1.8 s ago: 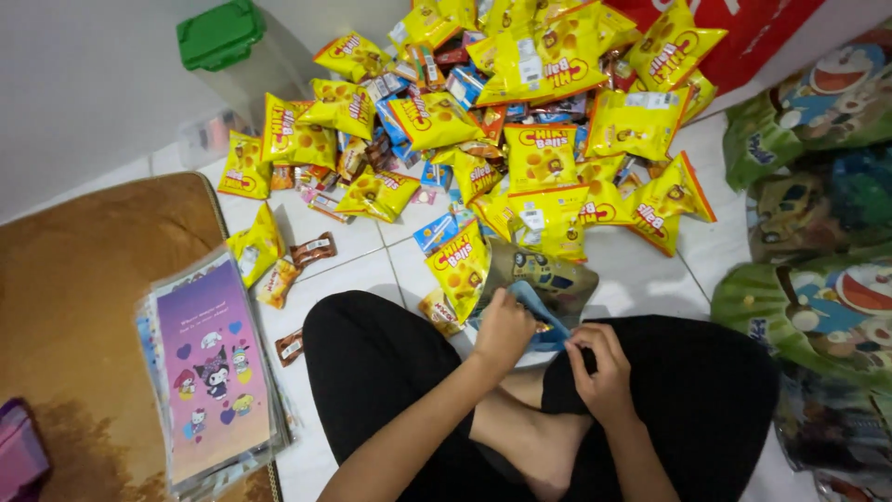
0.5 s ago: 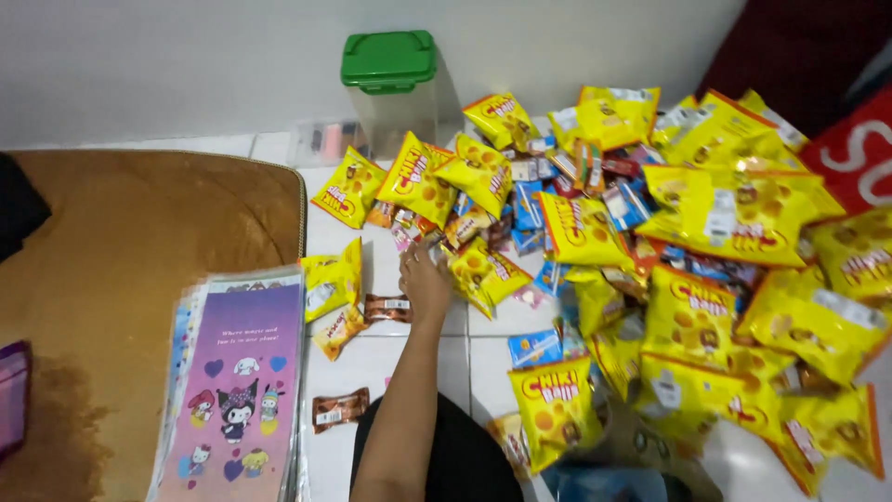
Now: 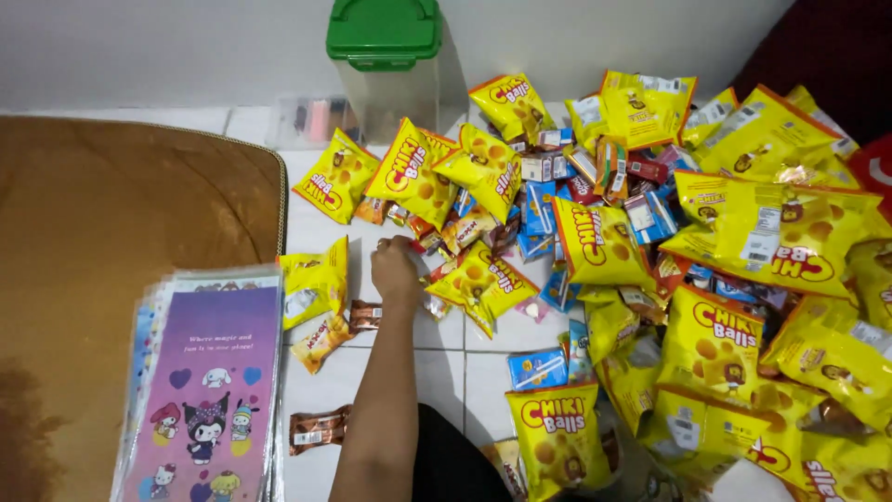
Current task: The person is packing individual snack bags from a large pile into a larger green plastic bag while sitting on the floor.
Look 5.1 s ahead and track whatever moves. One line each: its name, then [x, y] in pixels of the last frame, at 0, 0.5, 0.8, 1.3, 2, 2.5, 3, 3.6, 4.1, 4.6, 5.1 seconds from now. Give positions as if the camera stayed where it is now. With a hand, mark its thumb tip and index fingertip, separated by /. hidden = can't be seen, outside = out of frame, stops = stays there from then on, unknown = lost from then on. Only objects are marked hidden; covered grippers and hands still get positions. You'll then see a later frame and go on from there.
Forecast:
yellow Chiki Balls snack bag: [560, 439] [560, 439] [560, 439] [572, 472] [510, 441] stops
small pink candy packet: [413, 251] [536, 355] outside outside outside outside outside outside outside hidden hidden
small brown and gold candy: hidden hidden hidden hidden hidden hidden [599, 333] outside outside outside outside
left hand: [405, 249]/[407, 245] [526, 350]/[527, 358] outside [622, 457]/[630, 433] [599, 415]/[627, 392] [651, 343]/[659, 335] [596, 349]/[613, 345] outside outside outside outside

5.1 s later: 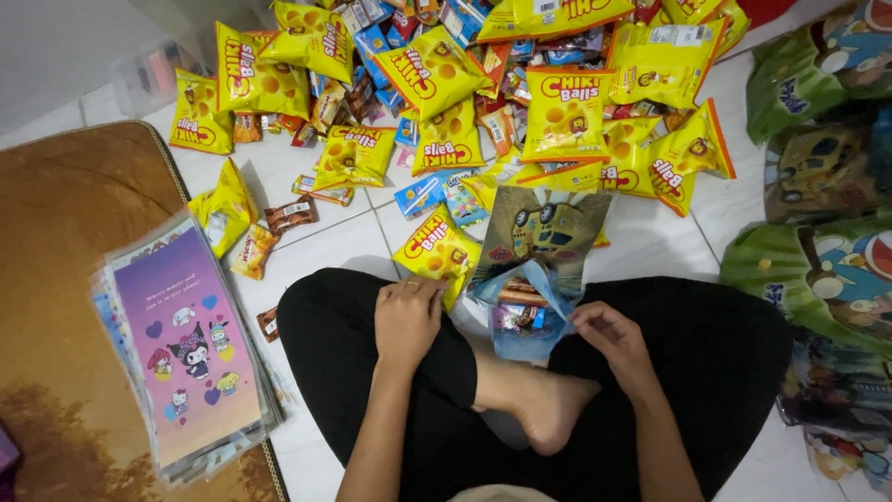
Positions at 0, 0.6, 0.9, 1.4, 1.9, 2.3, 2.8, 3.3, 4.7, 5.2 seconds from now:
blue cartoon bus goodie bag: [535, 272] [535, 258] [530, 261] [518, 272] [515, 278] [516, 275] [530, 260] stops
red snack bar: hidden hidden hidden hidden hidden hidden hidden hidden [492, 115] [502, 280]
left hand: [439, 292]/[444, 288] [512, 345]/[504, 309] [499, 344]/[501, 312] [484, 328]/[491, 327] [478, 347]/[485, 353] [480, 317]/[486, 318] [472, 303]/[482, 288] [441, 294]/[452, 282] [486, 131]/[494, 121] [513, 281]/[488, 277]
right hand: [579, 323]/[573, 328] [575, 317]/[571, 319] [571, 319]/[566, 319] [566, 320]/[563, 320] [566, 325]/[561, 327] [572, 320]/[568, 322] [591, 308]/[587, 304] [592, 316]/[591, 319] [607, 317]/[585, 319] [585, 313]/[589, 314]

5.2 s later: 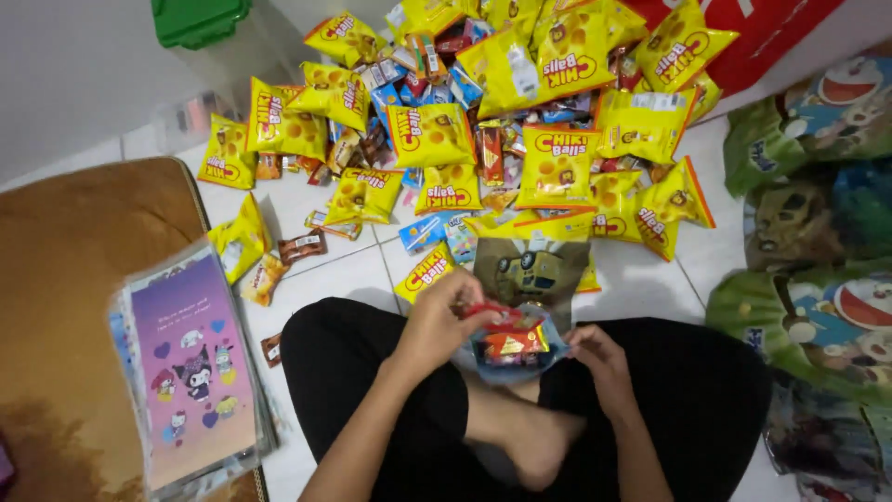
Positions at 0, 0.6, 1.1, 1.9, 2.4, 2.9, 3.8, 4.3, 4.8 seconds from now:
blue cartoon bus goodie bag: [523, 300] [524, 301] [518, 302] [519, 306] [519, 292] [520, 294] [522, 296] [559, 293] [542, 312]
yellow Chiki Balls snack bag: [431, 135] [431, 135] [431, 135] [421, 173] [499, 337] [523, 344] [527, 342] [546, 317] [550, 351]
red snack bar: [488, 311] [505, 350] [491, 352] [493, 353] hidden hidden hidden hidden hidden
left hand: [498, 313]/[476, 308] [503, 356]/[498, 348] [433, 184]/[412, 189] [401, 194]/[389, 173] [455, 325]/[458, 311] [485, 340]/[484, 324] [457, 339]/[459, 337] [449, 296]/[445, 305] [466, 285]/[463, 290]
right hand: [570, 348]/[573, 350] [575, 348]/[572, 350] [570, 343]/[572, 345] [571, 344]/[573, 349] [570, 348]/[570, 346] [569, 343]/[565, 339] [584, 340]/[588, 343] [687, 317]/[687, 315] [607, 362]/[644, 299]

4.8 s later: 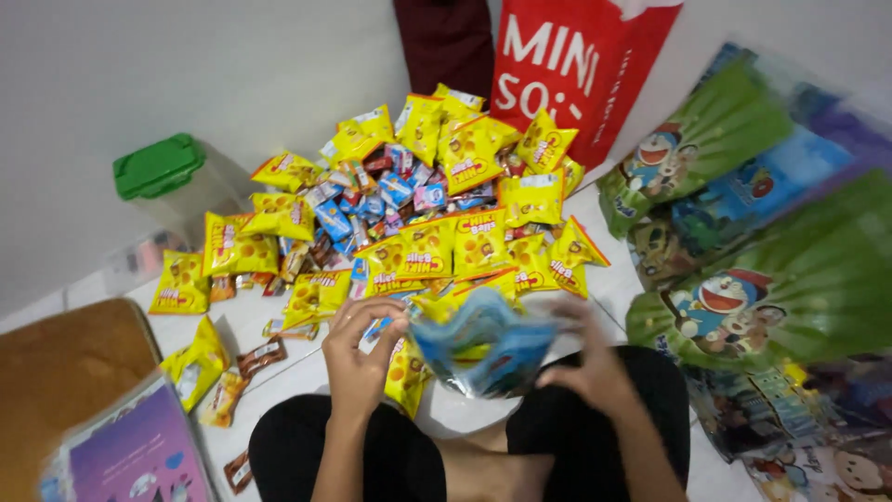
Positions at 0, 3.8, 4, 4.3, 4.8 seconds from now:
blue cartoon bus goodie bag: [481, 346] [688, 250] stops
pink and purple Kuromi goodie bag: [128, 457] hidden outside outside [442, 356]

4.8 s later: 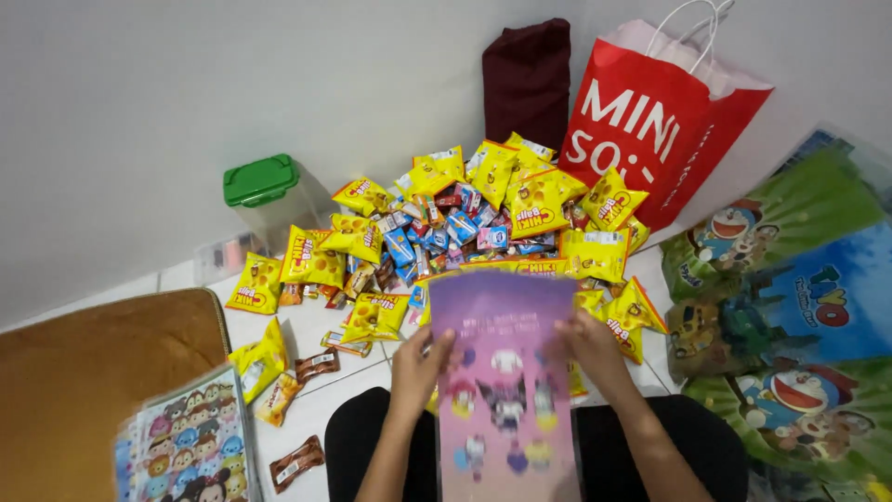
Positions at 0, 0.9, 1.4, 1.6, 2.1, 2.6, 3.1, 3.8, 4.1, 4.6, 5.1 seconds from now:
pink and purple Kuromi goodie bag: [505, 390] [503, 331] [500, 331] [496, 330] [498, 332] [492, 321] [499, 326] [506, 329] [512, 332] [508, 337] [506, 340]
small blue milk carton: [428, 348] [428, 348] [428, 348] [428, 348] [428, 348] [433, 343] [401, 328] [492, 380] stops
left hand: [451, 335]/[452, 344] [461, 377]/[453, 361] [475, 371]/[467, 377] [460, 376]/[462, 377] [467, 398]/[472, 362] [421, 352]/[414, 336] [425, 330]/[393, 333] [485, 391]/[496, 367] [485, 376]/[495, 370] [343, 385]/[342, 370] [293, 459]/[282, 448]
right hand: [556, 325]/[560, 339] [532, 382]/[538, 370] [522, 391]/[528, 371] [510, 394]/[524, 341] [512, 407]/[517, 382] [514, 387]/[515, 385] [514, 391]/[516, 389] [517, 393]/[520, 396] [518, 388]/[520, 390] [519, 394]/[520, 391] [529, 394]/[525, 387]

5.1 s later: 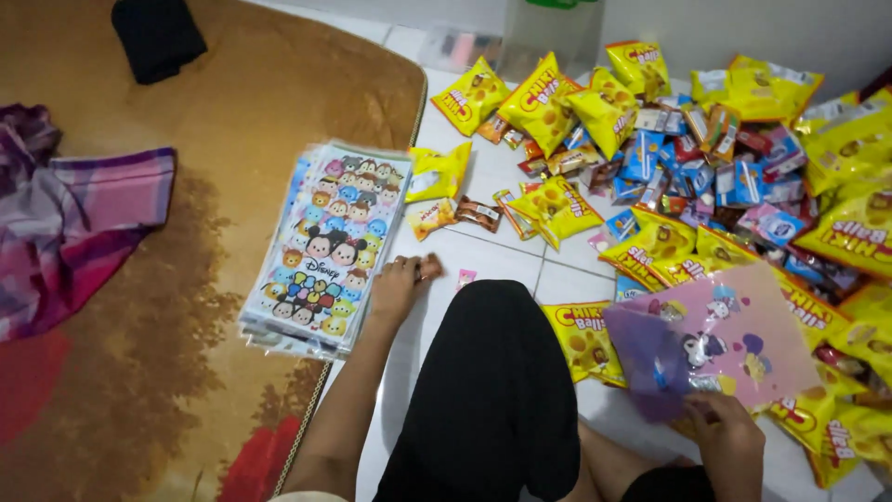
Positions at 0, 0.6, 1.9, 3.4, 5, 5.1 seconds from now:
pink and purple Kuromi goodie bag: [708, 342] [716, 343] [708, 341] [729, 354] hidden [692, 350]
brown chocolate snack packet: [425, 268] [766, 375] [661, 372] hidden hidden hidden
orange and silver wafer bar: [528, 219] [528, 219] [517, 210] [659, 374] hidden [648, 371]
left hand: [424, 278]/[420, 261] [733, 372]/[755, 353] [509, 198]/[498, 180] [684, 355]/[681, 360] [539, 151]/[545, 147] [559, 138]/[561, 135]

